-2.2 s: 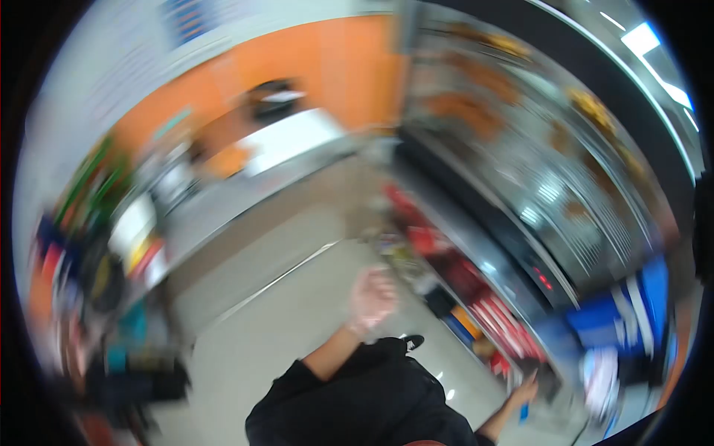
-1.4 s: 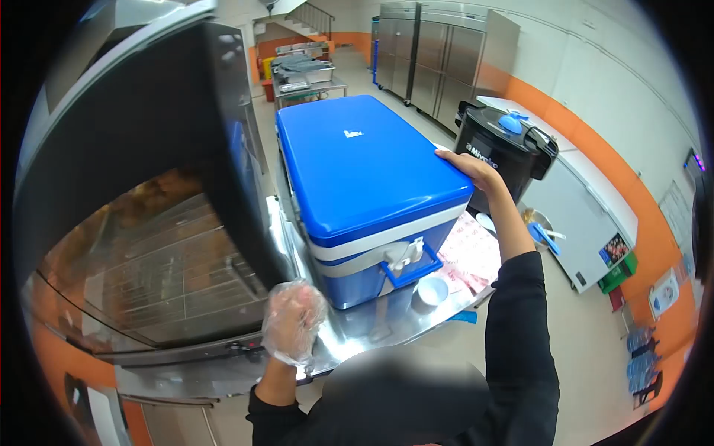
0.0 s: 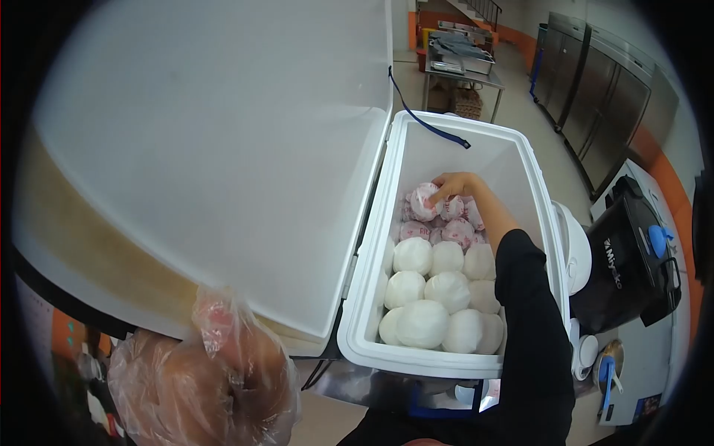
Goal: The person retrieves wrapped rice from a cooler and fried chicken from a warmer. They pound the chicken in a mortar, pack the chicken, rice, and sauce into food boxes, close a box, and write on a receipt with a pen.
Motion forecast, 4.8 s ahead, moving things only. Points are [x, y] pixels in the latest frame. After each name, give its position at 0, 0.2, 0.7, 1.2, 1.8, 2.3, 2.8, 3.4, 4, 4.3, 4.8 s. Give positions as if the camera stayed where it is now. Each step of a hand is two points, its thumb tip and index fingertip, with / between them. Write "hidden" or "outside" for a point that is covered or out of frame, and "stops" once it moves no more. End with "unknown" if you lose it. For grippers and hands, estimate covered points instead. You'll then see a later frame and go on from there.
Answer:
blue cooler lid: [212, 156] [209, 157] [215, 148] [345, 67] [492, 240] [492, 240] hidden hidden hidden hidden hidden
paper-wrapped rice ball: [425, 201] [422, 203] [419, 211] [474, 154] [613, 392] outside outside [100, 413] [110, 423] stops
paper-wrapped rice ball: hidden hidden hidden hidden [598, 369] outside outside outside [112, 436] stops
left hand: [178, 253]/[172, 314] [174, 246]/[167, 309] [156, 230]/[142, 314] [443, 274]/outside outside/[496, 442] outside outside unknown
right hand: [427, 210]/[426, 198] [422, 207]/[423, 196] [414, 216]/[412, 202] [474, 165]/[470, 148] [619, 382]/[628, 357] outside outside [94, 416]/[93, 411] [101, 421]/[99, 417] [101, 408]/[98, 403] [104, 407]/[100, 401]

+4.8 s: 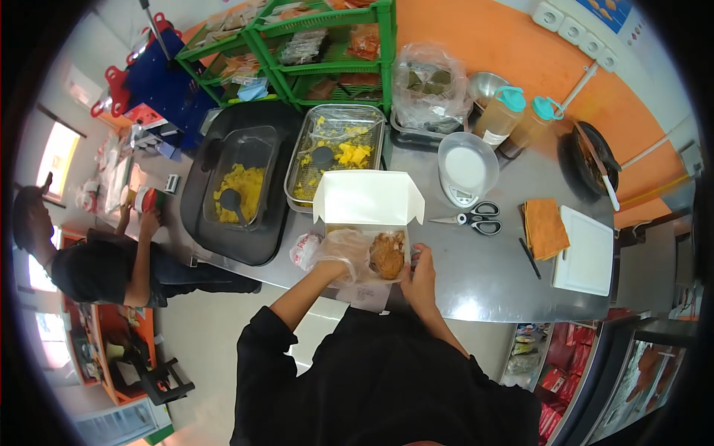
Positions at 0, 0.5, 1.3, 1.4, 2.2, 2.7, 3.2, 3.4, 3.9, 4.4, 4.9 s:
black pen: [530, 258] [530, 258] [530, 258] [530, 258] [529, 258] [516, 287] [413, 307] [414, 316] [414, 300] [412, 300] [421, 312]
white paper receipt: [369, 297] [369, 297] [369, 297] [369, 297] [369, 297] [369, 297] [387, 296] stops
left hand: [365, 266]/[356, 249] [376, 262]/[381, 240] [333, 245]/[347, 249] [306, 246]/[330, 242] [300, 295]/[306, 315] [340, 293]/[334, 302] [369, 286]/[364, 276] stops
right hand: [407, 262]/[416, 245] [409, 262]/[418, 246] [407, 261]/[412, 254] [407, 261]/[411, 254] [530, 280]/[539, 271] [505, 281]/[507, 281] [402, 302]/[393, 296] [397, 305]/[390, 296] [387, 301]/[387, 296] [386, 301]/[386, 295] [406, 298]/[406, 291]

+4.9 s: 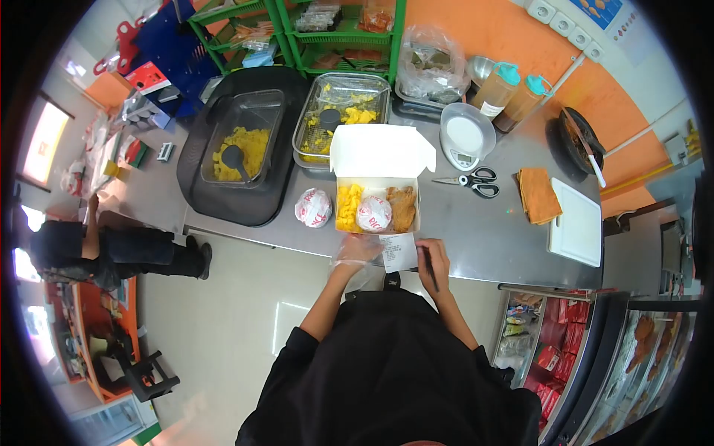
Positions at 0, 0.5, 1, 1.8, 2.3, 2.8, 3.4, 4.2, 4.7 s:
black pen: [431, 269] [411, 239] stops
red and white food box: hidden hidden hidden [563, 325] [511, 338] [479, 397] [383, 367] [252, 366] [519, 240]
left hand: [382, 245]/[372, 237] [377, 267]/[368, 266] [404, 329]/[392, 336] [428, 378]/[431, 387] [506, 347]/[498, 343] [466, 435]/[457, 409] [382, 415]/[375, 410] [211, 404]/[208, 396] [371, 223]/[358, 213]
right hand: [417, 251]/[417, 242] [467, 315]/[469, 319] [416, 427]/[413, 427] [556, 325]/[561, 320] [537, 332]/[541, 326] [526, 381]/[524, 364] [463, 391]/[481, 383] [333, 397]/[308, 402] [526, 256]/[514, 252]

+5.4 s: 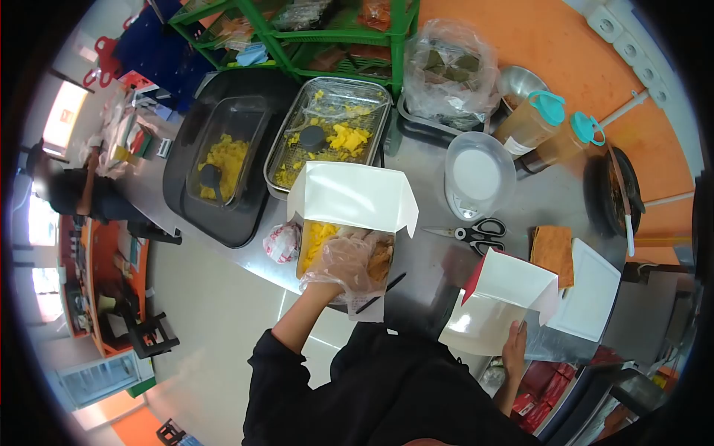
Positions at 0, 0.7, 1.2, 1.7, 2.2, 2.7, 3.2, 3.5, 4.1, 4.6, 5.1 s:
paper-wrapped rice ball: [282, 242] [282, 242] [282, 242] [282, 242] [282, 242] [282, 242] [282, 242] [280, 243] [448, 340] [488, 327] [478, 331]
red and white food box: [493, 307] [490, 307] [490, 305] [490, 303] [499, 302] stops
fried chicken piece: [379, 261] [378, 263] [376, 263] [407, 274] [497, 320] stops
left hand: [380, 279]/[378, 235] [376, 284]/[383, 240] [375, 289]/[386, 246] [408, 310]/[436, 277] [498, 344]/[512, 318] [504, 356]/[515, 323] [285, 275]/[264, 257] [289, 274]/[285, 233] [441, 367]/[469, 329] [481, 341]/[492, 299] [480, 336]/[477, 301]
right hand: [515, 321]/[518, 317] [511, 322]/[518, 314] [513, 323]/[519, 316] [514, 325]/[518, 316] [520, 334]/[515, 322] [522, 332]/[516, 321] [506, 368]/[510, 362] [511, 360]/[523, 352] [508, 341]/[514, 330] [511, 337]/[508, 335] [511, 336]/[505, 332]

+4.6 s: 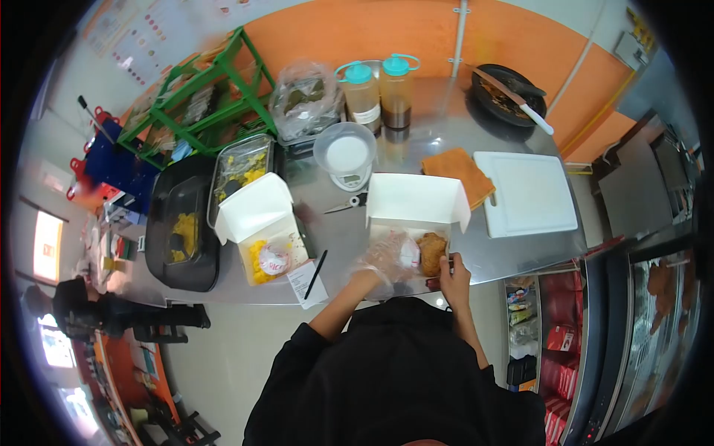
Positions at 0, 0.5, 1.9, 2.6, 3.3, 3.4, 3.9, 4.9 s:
paper-wrapped rice ball: [406, 254] [396, 255] hidden hidden hidden hidden [392, 251] [392, 251]
fried chicken piece: hidden hidden hidden hidden [608, 424] [605, 424] [555, 402] [528, 216]
left hand: [410, 271]/[399, 232] [403, 265]/[386, 239] unknown

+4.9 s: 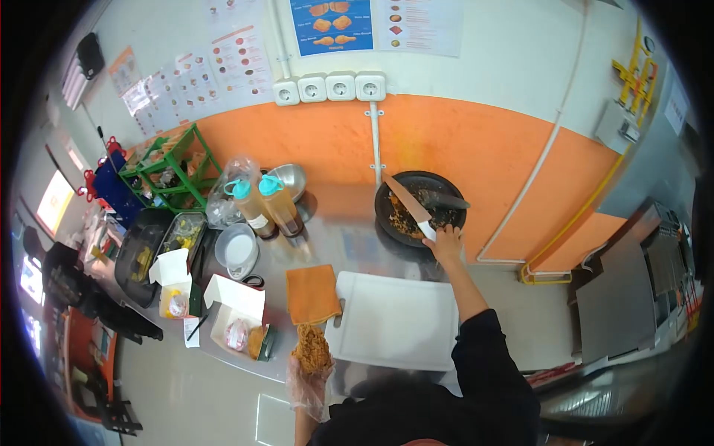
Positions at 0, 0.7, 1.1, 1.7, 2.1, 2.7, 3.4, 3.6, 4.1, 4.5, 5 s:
fried chicken piece: [312, 349] [400, 224] [431, 216] [421, 223] [421, 223] [421, 223] [421, 223] [425, 217] [430, 219] [428, 223] [383, 197]
white-handled knife: [413, 209] [412, 318] stops
dark stone pestle: [444, 201] [444, 201] [442, 196] [429, 205] [423, 217] [424, 194] [434, 210] [457, 203] [463, 207] [452, 206] [444, 207]
left hand: [289, 355]/[304, 343] [388, 217]/[394, 224] [427, 207]/[413, 211] [402, 191]/[419, 201] [383, 194]/[409, 199] [376, 198]/[401, 197] [411, 203]/[408, 194] [433, 215]/[423, 188] [437, 230]/[432, 203] [432, 235]/[430, 208] [366, 188]/[391, 177]
right hand: [427, 239]/[438, 231] [446, 229]/[455, 210] [451, 202]/[455, 188] [436, 202]/[441, 192] [426, 216]/[424, 207] [421, 204]/[421, 196] [437, 210]/[437, 201] [462, 204]/[463, 196] [463, 216]/[465, 202] [447, 224]/[446, 207] [437, 219]/[440, 205]

